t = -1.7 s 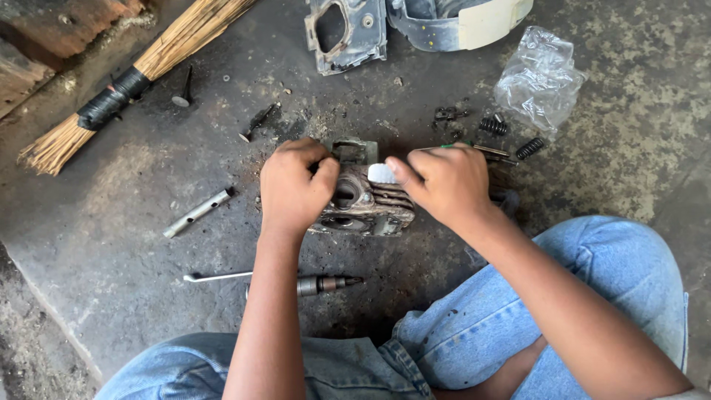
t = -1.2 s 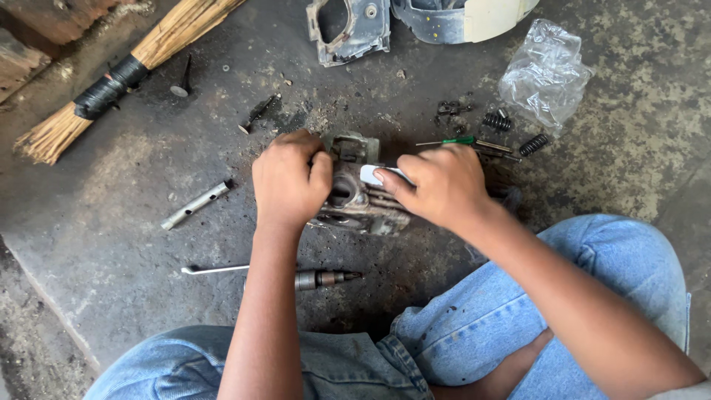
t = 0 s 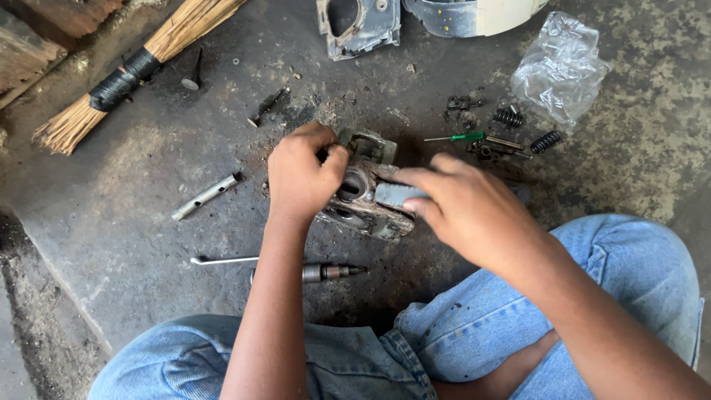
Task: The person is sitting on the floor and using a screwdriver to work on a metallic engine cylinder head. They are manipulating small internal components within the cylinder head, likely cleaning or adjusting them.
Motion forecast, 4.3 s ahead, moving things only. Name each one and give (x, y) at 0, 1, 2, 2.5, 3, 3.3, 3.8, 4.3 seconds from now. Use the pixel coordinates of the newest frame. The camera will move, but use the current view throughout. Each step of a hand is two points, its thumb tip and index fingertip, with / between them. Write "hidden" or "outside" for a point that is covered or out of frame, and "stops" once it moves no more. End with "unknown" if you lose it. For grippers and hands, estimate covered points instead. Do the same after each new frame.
flat grey metal blade: (402, 196) (403, 191) (453, 155) (411, 178) (415, 176) (409, 179) (430, 174) (407, 186)
right hand: (407, 207)/(402, 179) (405, 201)/(411, 184) (438, 174)/(444, 159) (413, 190)/(423, 176) (420, 190)/(429, 182) (413, 189)/(436, 183) (426, 183)/(431, 175) (403, 198)/(417, 184)

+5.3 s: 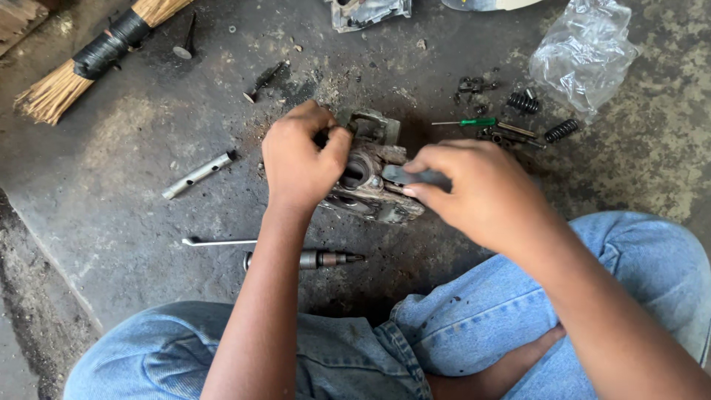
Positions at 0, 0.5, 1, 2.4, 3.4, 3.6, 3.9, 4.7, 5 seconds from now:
flat grey metal blade: (418, 177) (406, 179) (393, 175) (432, 146) (397, 150) (508, 159) (510, 161) (517, 141) (509, 151)
right hand: (407, 192)/(411, 173) (403, 190)/(405, 177) (403, 186)/(397, 174) (415, 163)/(433, 145) (390, 138)/(418, 151) (382, 152)/(417, 159) (380, 154)/(415, 166) (385, 149)/(416, 153) (372, 161)/(406, 162)

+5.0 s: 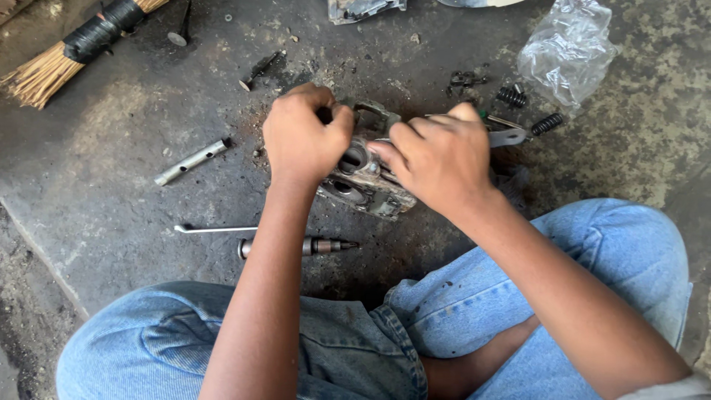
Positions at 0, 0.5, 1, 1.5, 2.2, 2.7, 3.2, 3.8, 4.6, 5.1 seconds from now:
metal engine cylinder head: (360, 164) (366, 164) (363, 166) (361, 164) (361, 162) (360, 164) (364, 162) (375, 168) (364, 167) (362, 164)
flat grey metal blade: (502, 138) (436, 112) (395, 156) (402, 142) (407, 124) (510, 147) (419, 119) (442, 103) stops
small green-handled screwdriver: (471, 110) (471, 110) (471, 110) (471, 110) (471, 110) (471, 110) (471, 110) (458, 114) (405, 144) (429, 141)
left hand: (342, 109)/(333, 111) (342, 110)/(330, 112) (343, 110)/(331, 114) (335, 113)/(322, 115) (336, 118)/(326, 117) (337, 119)/(327, 121) (338, 122)/(331, 120) (343, 125)/(339, 123) (335, 118)/(328, 117) (332, 118)/(323, 118)
right hand: (371, 146)/(404, 148) (431, 118)/(434, 112) (394, 156)/(416, 166) (405, 143)/(419, 152) (391, 141)/(413, 152) (391, 159)/(411, 163) (391, 131)/(409, 153) (477, 123)/(465, 97) (404, 153)/(392, 143) (412, 155)/(403, 146)

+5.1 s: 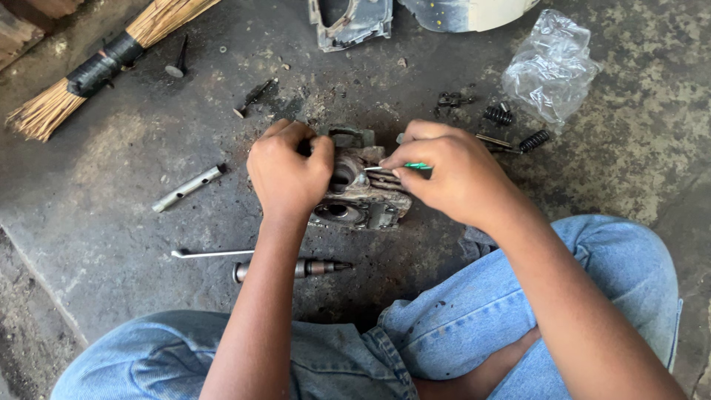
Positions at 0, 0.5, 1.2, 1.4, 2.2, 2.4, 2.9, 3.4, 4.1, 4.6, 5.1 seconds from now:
small green-handled screwdriver: (404, 167) (375, 172) (379, 175) (380, 179) (375, 168) (373, 165) (374, 179) (373, 181) (367, 199) (369, 201) (367, 175)
left hand: (320, 139)/(312, 139) (321, 141)/(314, 140) (326, 146)/(320, 144) (328, 148)/(321, 146) (327, 147)/(320, 146) (326, 144)/(320, 145) (324, 144)/(319, 144) (324, 142)/(319, 141) (319, 156)/(317, 156) (324, 158)/(321, 155) (317, 142)/(315, 143)
right hand: (398, 174)/(389, 166) (396, 186)/(388, 179) (407, 183)/(391, 176) (408, 185)/(394, 179) (393, 207)/(380, 186) (398, 181)/(386, 171) (396, 187)/(387, 180) (403, 192)/(383, 180) (394, 200)/(380, 199) (384, 203)/(383, 200) (386, 193)/(379, 183)

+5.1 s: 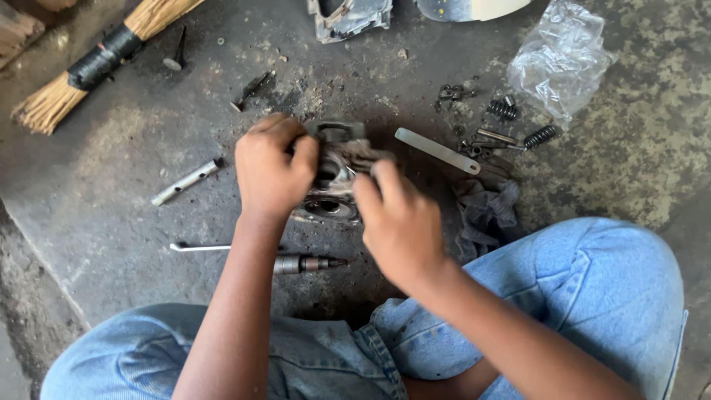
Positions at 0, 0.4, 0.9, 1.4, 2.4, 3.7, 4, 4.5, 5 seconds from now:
metal engine cylinder head: (331, 178) (340, 184) (342, 181) (332, 177) (321, 178) (328, 176) (325, 175) (314, 171) (317, 171)
small green-handled screwdriver: (353, 172) (368, 193) (401, 142) (380, 154) (339, 147) (360, 182) (456, 125) (559, 89) (367, 172)
left hand: (303, 137)/(302, 138) (314, 143)/(310, 138) (306, 135)/(304, 136) (301, 127)/(297, 128) (294, 141)/(292, 140) (299, 142)/(297, 141) (293, 135)/(294, 132) (273, 133)/(280, 131) (282, 137)/(287, 136)
right hand: (373, 191)/(365, 180) (379, 196)/(379, 194) (405, 115)/(401, 110) (369, 133)/(387, 138) (348, 156)/(356, 153) (360, 156)/(380, 181) (437, 127)/(423, 140) (567, 50)/(555, 79) (354, 176)/(358, 166)

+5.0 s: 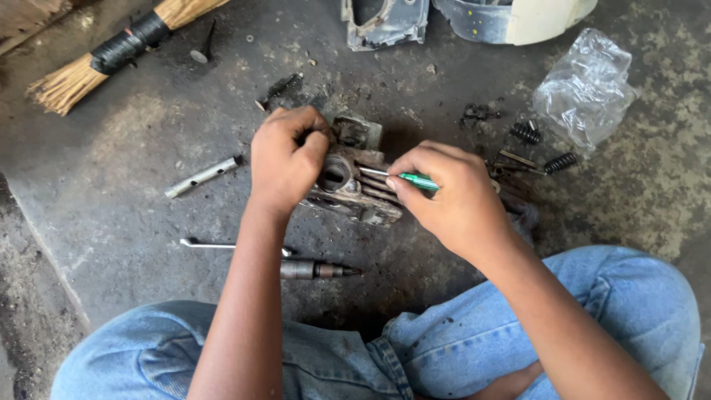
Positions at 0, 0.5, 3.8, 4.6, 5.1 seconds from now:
metal engine cylinder head: (349, 173) (346, 175) (365, 175) (367, 181) (363, 182)
small green-handled screwdriver: (404, 178) (395, 176) (350, 119) (344, 147) (344, 145)
left hand: (318, 137)/(321, 137) (318, 137)/(320, 136) (368, 135)/(372, 123) (363, 162)/(365, 152) (362, 159)/(362, 149)
right hand: (391, 180)/(396, 171) (383, 180)/(390, 171) outside (390, 184)/(387, 175) (388, 183)/(386, 173)

